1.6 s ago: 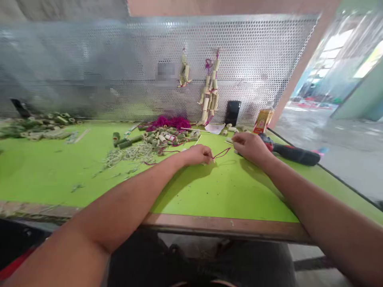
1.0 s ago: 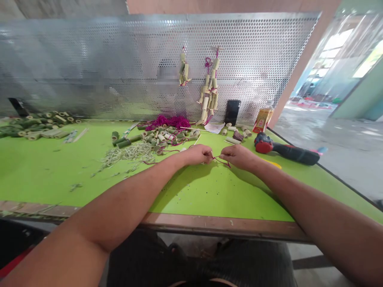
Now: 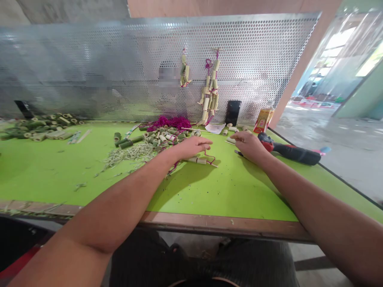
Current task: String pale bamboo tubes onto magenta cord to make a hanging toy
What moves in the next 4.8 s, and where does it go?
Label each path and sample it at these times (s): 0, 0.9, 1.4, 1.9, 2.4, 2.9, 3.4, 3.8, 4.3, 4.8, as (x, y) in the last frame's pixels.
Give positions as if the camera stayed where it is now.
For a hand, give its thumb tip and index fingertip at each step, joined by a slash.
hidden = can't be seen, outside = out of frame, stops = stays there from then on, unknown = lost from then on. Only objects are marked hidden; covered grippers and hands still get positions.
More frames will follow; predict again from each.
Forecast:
magenta cord: (209, 158) (172, 167) (173, 167) (173, 168) (188, 167) (186, 166) (180, 167) (183, 163) (184, 164) (191, 166)
pale bamboo tube: (201, 161) (201, 161) (202, 158) (206, 156) (212, 149) (209, 148) stops
pale bamboo tube: (191, 159) (189, 156) (192, 157) (192, 157) (203, 158) stops
thin bamboo stick: (212, 165) (215, 156) (216, 155) (217, 154) hidden hidden hidden (168, 162) (170, 163) (217, 161)
left hand: (209, 147)/(212, 144) (187, 151)/(190, 149) (190, 157)/(188, 156) (188, 152)/(202, 152) (202, 162)/(211, 157) (196, 160)/(196, 160) (186, 165)/(186, 167) (193, 159)/(194, 158) (192, 165)/(204, 159) (195, 160)/(196, 158)
right hand: (237, 142)/(229, 139) (221, 154)/(220, 158) (210, 163)/(204, 153) (217, 155)/(213, 147) (219, 150)/(213, 145) (210, 162)/(204, 162) (212, 162)/(207, 160) (209, 163)/(203, 159) (210, 161)/(210, 162) (214, 158)/(209, 150)

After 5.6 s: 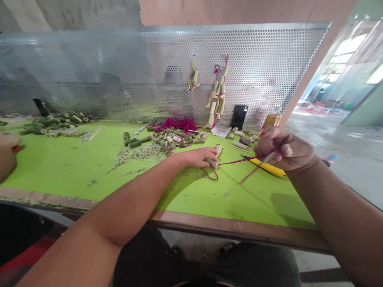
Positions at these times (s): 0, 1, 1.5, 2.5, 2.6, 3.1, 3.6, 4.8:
magenta cord: (230, 163) (200, 168) (206, 175) (204, 174) stops
thin bamboo stick: (251, 173) hidden hidden (218, 163) (219, 163) (218, 167) stops
left hand: (207, 166)/(218, 165) (196, 147)/(204, 148) (209, 162)/(212, 159) (212, 158)/(216, 155) (211, 159)/(218, 153) (207, 145)/(210, 142) (216, 150)/(213, 143) (211, 163)/(221, 157)
right hand: (284, 150)/(266, 141) (213, 174)/(210, 172) (216, 179)/(216, 180) (220, 179)/(221, 182) (219, 178)/(220, 182) (220, 186)/(220, 189) (219, 191)/(216, 191) (220, 186)/(217, 191)

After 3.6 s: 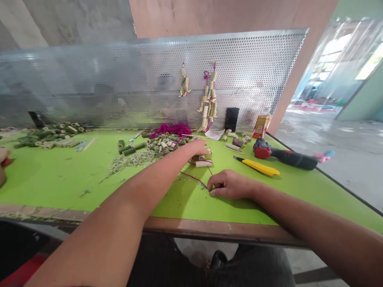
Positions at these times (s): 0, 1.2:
left hand: (210, 153)/(207, 146) (204, 166)/(214, 160)

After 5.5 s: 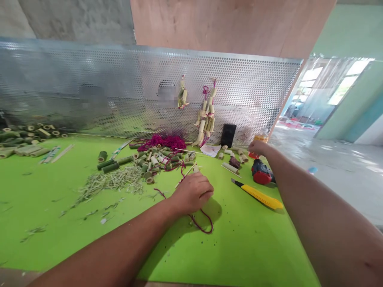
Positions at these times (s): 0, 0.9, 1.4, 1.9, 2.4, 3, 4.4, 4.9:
pale bamboo tube: hidden hidden hidden hidden (233, 142) (213, 188) (204, 176) (222, 185)
left hand: (213, 191)/(211, 193) (212, 192)/(211, 194) (213, 196)/(212, 198) (214, 199)/(213, 200) (209, 185)/(211, 184) (215, 184)/(214, 175) (202, 171)/(202, 166) (218, 187)/(212, 181)

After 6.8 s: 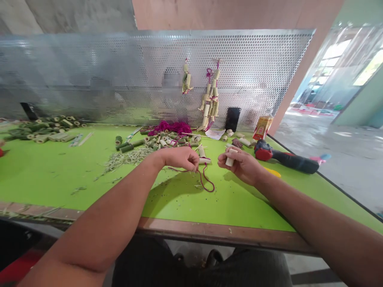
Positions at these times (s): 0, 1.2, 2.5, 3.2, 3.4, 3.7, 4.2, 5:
magenta cord: (206, 185) (212, 166) (221, 164) (222, 159) (223, 159) (223, 158) (222, 153) (215, 177)
pale bamboo tube: (231, 158) (227, 158) (238, 158) (259, 144) (256, 145) (257, 143) (258, 143) (241, 153)
left hand: (191, 171)/(194, 172) (210, 146)/(207, 144) (224, 167)/(227, 158) (224, 191)/(223, 174) (203, 189)/(205, 175) (165, 167)/(169, 163) (196, 196)/(201, 179) (232, 162)/(234, 152)
right hand: (225, 153)/(228, 154) (214, 162)/(219, 164) (222, 165)/(228, 165) (239, 141)/(246, 145) (238, 142)/(245, 147) (239, 140)/(246, 144) (242, 140)/(249, 144) (226, 156)/(231, 160)

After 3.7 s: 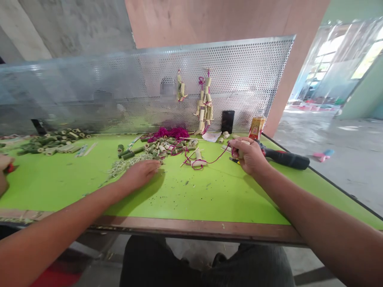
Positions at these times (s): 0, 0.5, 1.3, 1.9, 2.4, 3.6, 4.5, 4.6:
magenta cord: (215, 159) (214, 155) (210, 178) (195, 174) hidden (209, 154) stops
pale bamboo tube: (245, 143) (246, 143) (232, 154) (229, 158) (234, 154) (213, 165) stops
left hand: (164, 171)/(168, 168) (193, 197)/(198, 181) (225, 163)/(227, 154) (207, 154)/(205, 160) unknown
right hand: (229, 142)/(236, 145) (231, 142)/(238, 145) (218, 157)/(223, 161) (216, 160)/(223, 162) (229, 143)/(232, 153) (212, 170)/(213, 164) (209, 171)/(212, 165) (210, 172)/(212, 165)

